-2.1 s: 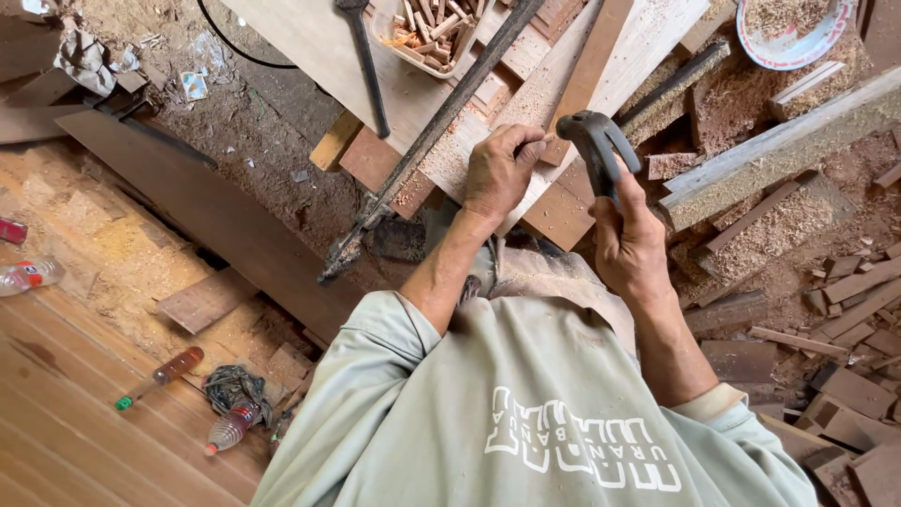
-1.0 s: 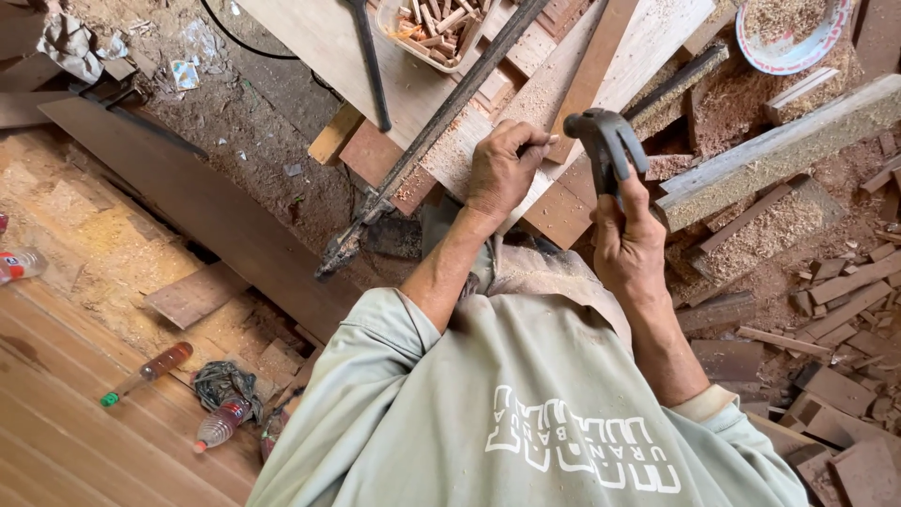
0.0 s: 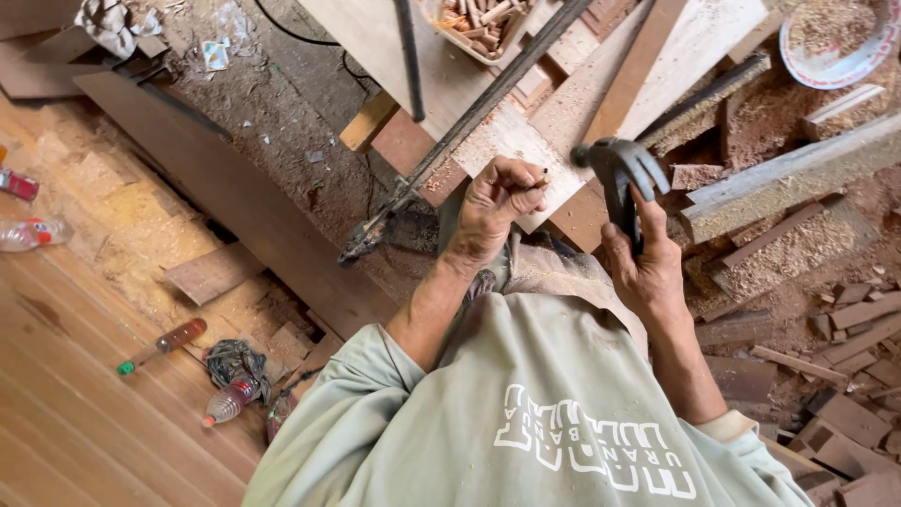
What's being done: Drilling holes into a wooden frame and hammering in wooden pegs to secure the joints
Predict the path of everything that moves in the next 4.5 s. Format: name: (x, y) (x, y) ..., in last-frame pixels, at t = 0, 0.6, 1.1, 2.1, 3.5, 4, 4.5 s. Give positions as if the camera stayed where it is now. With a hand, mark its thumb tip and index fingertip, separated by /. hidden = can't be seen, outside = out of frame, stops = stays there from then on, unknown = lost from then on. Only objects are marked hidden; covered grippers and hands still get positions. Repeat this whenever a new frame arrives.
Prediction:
black claw hammer: (622, 177) (594, 187) (596, 191) (541, 199) (695, 287) (697, 276) (660, 251)
small wooden peg: (541, 180) (494, 183) (502, 179) hidden (509, 182) stops
left hand: (539, 189)/(527, 182) (496, 189)/(494, 175) (505, 179)/(503, 172) (512, 187)/(504, 176) (518, 209)/(487, 199) (533, 208)/(520, 203) (515, 213)/(500, 210)
right hand: (608, 231)/(635, 184) (591, 237)/(608, 213) (591, 239)/(607, 210) (569, 259)/(562, 222) (629, 313)/(600, 283) (612, 312)/(574, 280) (591, 263)/(575, 230)

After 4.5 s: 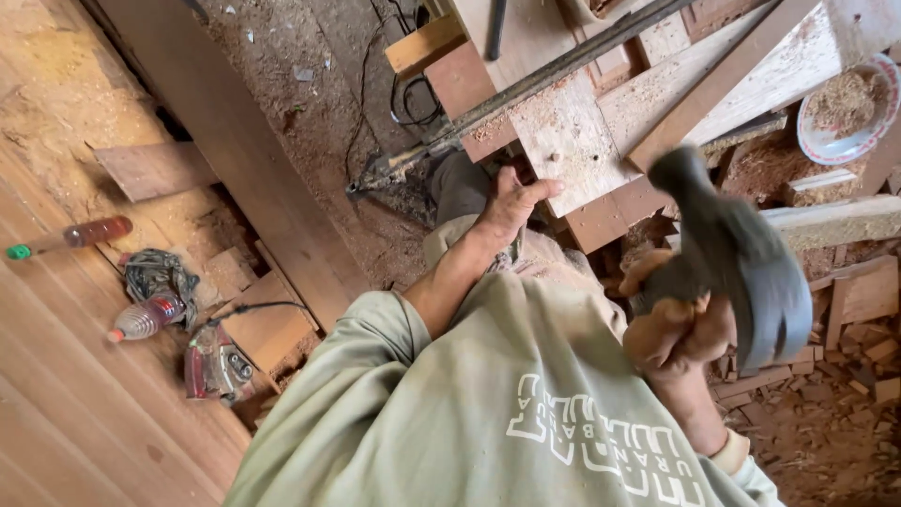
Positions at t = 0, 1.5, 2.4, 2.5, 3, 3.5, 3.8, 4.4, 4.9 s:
black claw hammer: (725, 261) (637, 176) (682, 156) (728, 144) (760, 123) (775, 116) (774, 112) (786, 93) (788, 90)
left hand: (551, 191)/(533, 185) (546, 192)/(533, 181) (551, 191)/(524, 200) (559, 205)/(530, 214) (644, 160)/(638, 127) (658, 73)/(652, 66) outside outside outside
right hand: (646, 257)/(638, 220) (628, 244)/(644, 197) (672, 216)/(693, 176) (702, 205)/(729, 166) (730, 175)/(752, 151) (736, 167)/(749, 147) (736, 166)/(757, 143) (749, 143)/(771, 120) (754, 135)/(771, 117)

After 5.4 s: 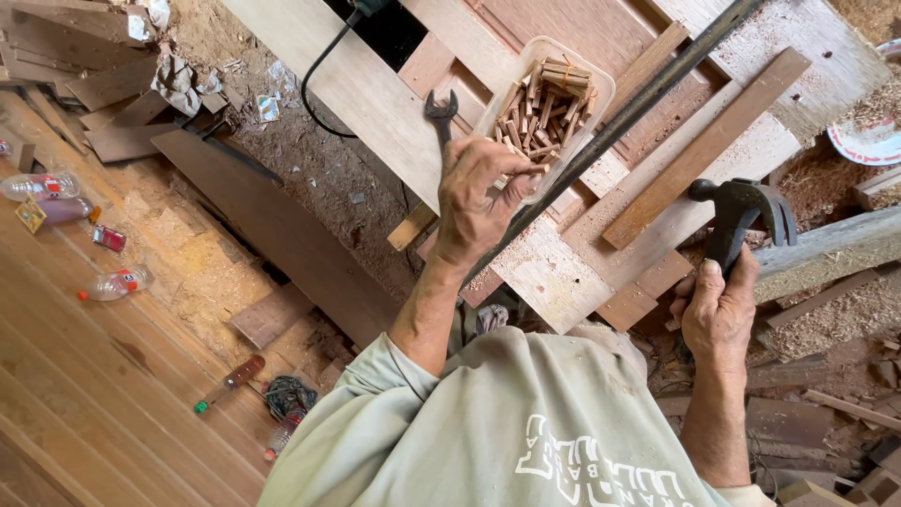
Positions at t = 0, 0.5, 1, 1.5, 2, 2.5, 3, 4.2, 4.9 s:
black claw hammer: (735, 214) (733, 217) (730, 215) (732, 215) (733, 216) (735, 226) (730, 260) (753, 307) (781, 324)
small wooden peg: (532, 169) (523, 196) (497, 157) hidden hidden hidden hidden hidden hidden
small wooden peg: hidden hidden hidden hidden hidden (544, 176) (648, 307) (673, 339) (666, 346)
left hand: (536, 177)/(526, 165) (529, 203)/(522, 192) (502, 171)/(488, 146) (525, 136)/(533, 131) (524, 125)/(522, 136) (534, 175)/(534, 175) (636, 311)/(640, 313) (679, 355)/(678, 345) (664, 351)/(672, 338)
right hand: (713, 263)/(728, 235) (707, 269)/(727, 240) (705, 266)/(725, 238) (707, 265)/(724, 237) (709, 267)/(724, 240) (676, 274)/(699, 266) (656, 307)/(677, 289) (681, 338)/(702, 317) (713, 357)/(731, 341)

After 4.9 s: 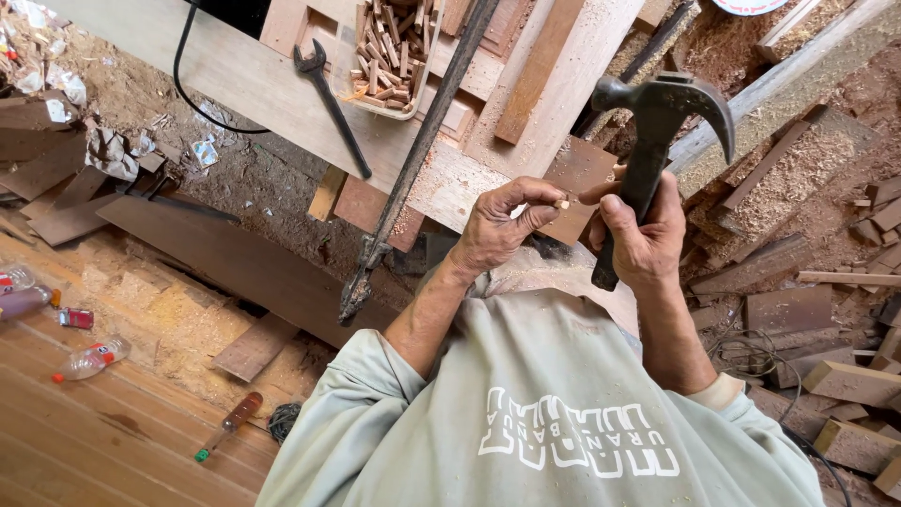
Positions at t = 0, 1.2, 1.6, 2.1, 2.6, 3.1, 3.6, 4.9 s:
black claw hammer: (653, 138) (586, 138) (550, 133) (562, 128) (542, 130) (559, 129) (555, 118) (547, 133)
small wooden peg: (560, 203) (496, 127) (503, 126) (501, 122) (498, 124) (504, 127) stops
left hand: (561, 208)/(563, 193) (488, 137)/(493, 136) (498, 131)/(498, 131) (497, 126)/(497, 125) (497, 126)/(496, 123) (500, 136)/(501, 127) (501, 139)/(502, 131) (503, 138)/(500, 136)
right hand: (605, 197)/(618, 176) (581, 198)/(593, 169) (563, 188)/(569, 143) (567, 185)/(576, 139) (562, 180)/(563, 137) (571, 182)/(576, 138) (571, 174)/(573, 128) (555, 183)/(559, 139)

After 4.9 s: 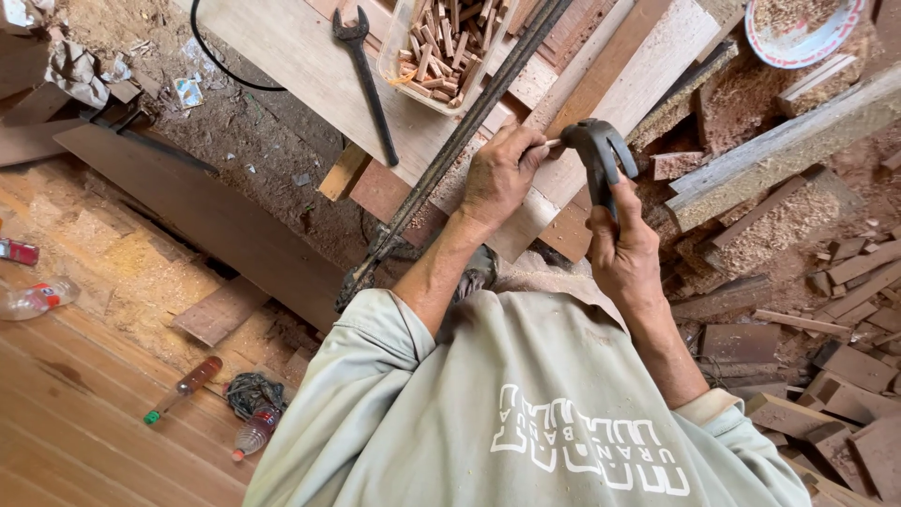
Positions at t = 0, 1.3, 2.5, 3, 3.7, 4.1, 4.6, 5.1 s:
black claw hammer: (600, 159) (612, 189) (610, 210) (560, 241) (551, 227) (593, 271) (660, 325) (683, 321)
small wooden peg: (550, 144) (512, 206) (521, 196) (520, 200) stops
left hand: (545, 151)/(541, 148) (510, 207)/(512, 195) (524, 210)/(522, 193) (520, 211)/(507, 189) (520, 221)/(504, 197) (511, 249)/(507, 256) (529, 225)/(516, 191) (520, 230)/(501, 236)
right hand: (597, 210)/(611, 168) (591, 239)/(618, 203) (613, 263)/(619, 225) (576, 293)/(576, 252) (568, 281)/(567, 240) (568, 297)/(562, 267) (582, 296)/(582, 255) (637, 362)/(635, 329)

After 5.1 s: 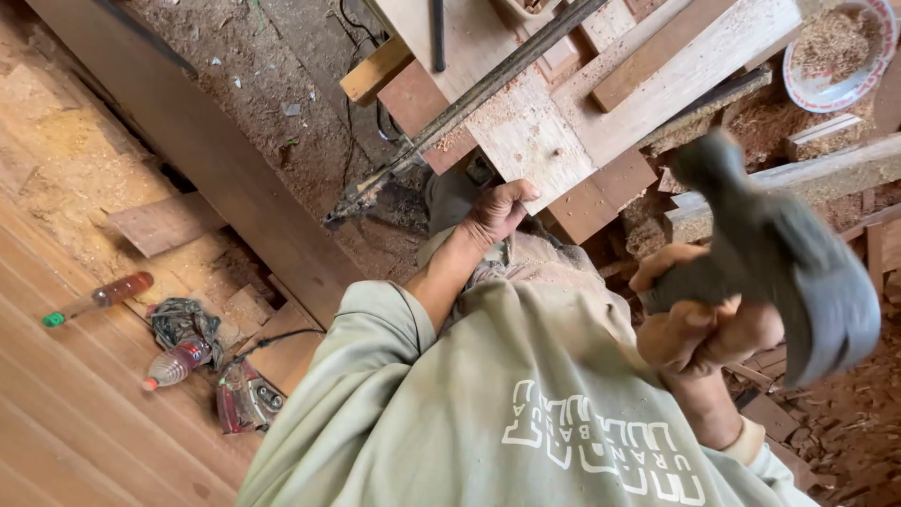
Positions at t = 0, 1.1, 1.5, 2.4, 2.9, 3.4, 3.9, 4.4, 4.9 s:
black claw hammer: (767, 261) (670, 167) (599, 166) (592, 164) (730, 120) (706, 97) (698, 90) (702, 84) (704, 78)
left hand: (535, 194)/(514, 197) (540, 196)/(545, 178) (542, 200)/(546, 187) (532, 197)/(540, 185) (547, 196)/(532, 201) (602, 115)/(595, 96) (625, 89)/(640, 43) (596, 117)/(623, 59) (583, 130)/(606, 83)
right hand: (695, 304)/(705, 266) (656, 246)/(672, 198) (614, 220)/(621, 173) (602, 220)/(608, 175) (696, 179)/(733, 141) (670, 142)/(688, 135) (657, 127)/(669, 129) (665, 127)/(662, 139) (674, 113)/(665, 132)

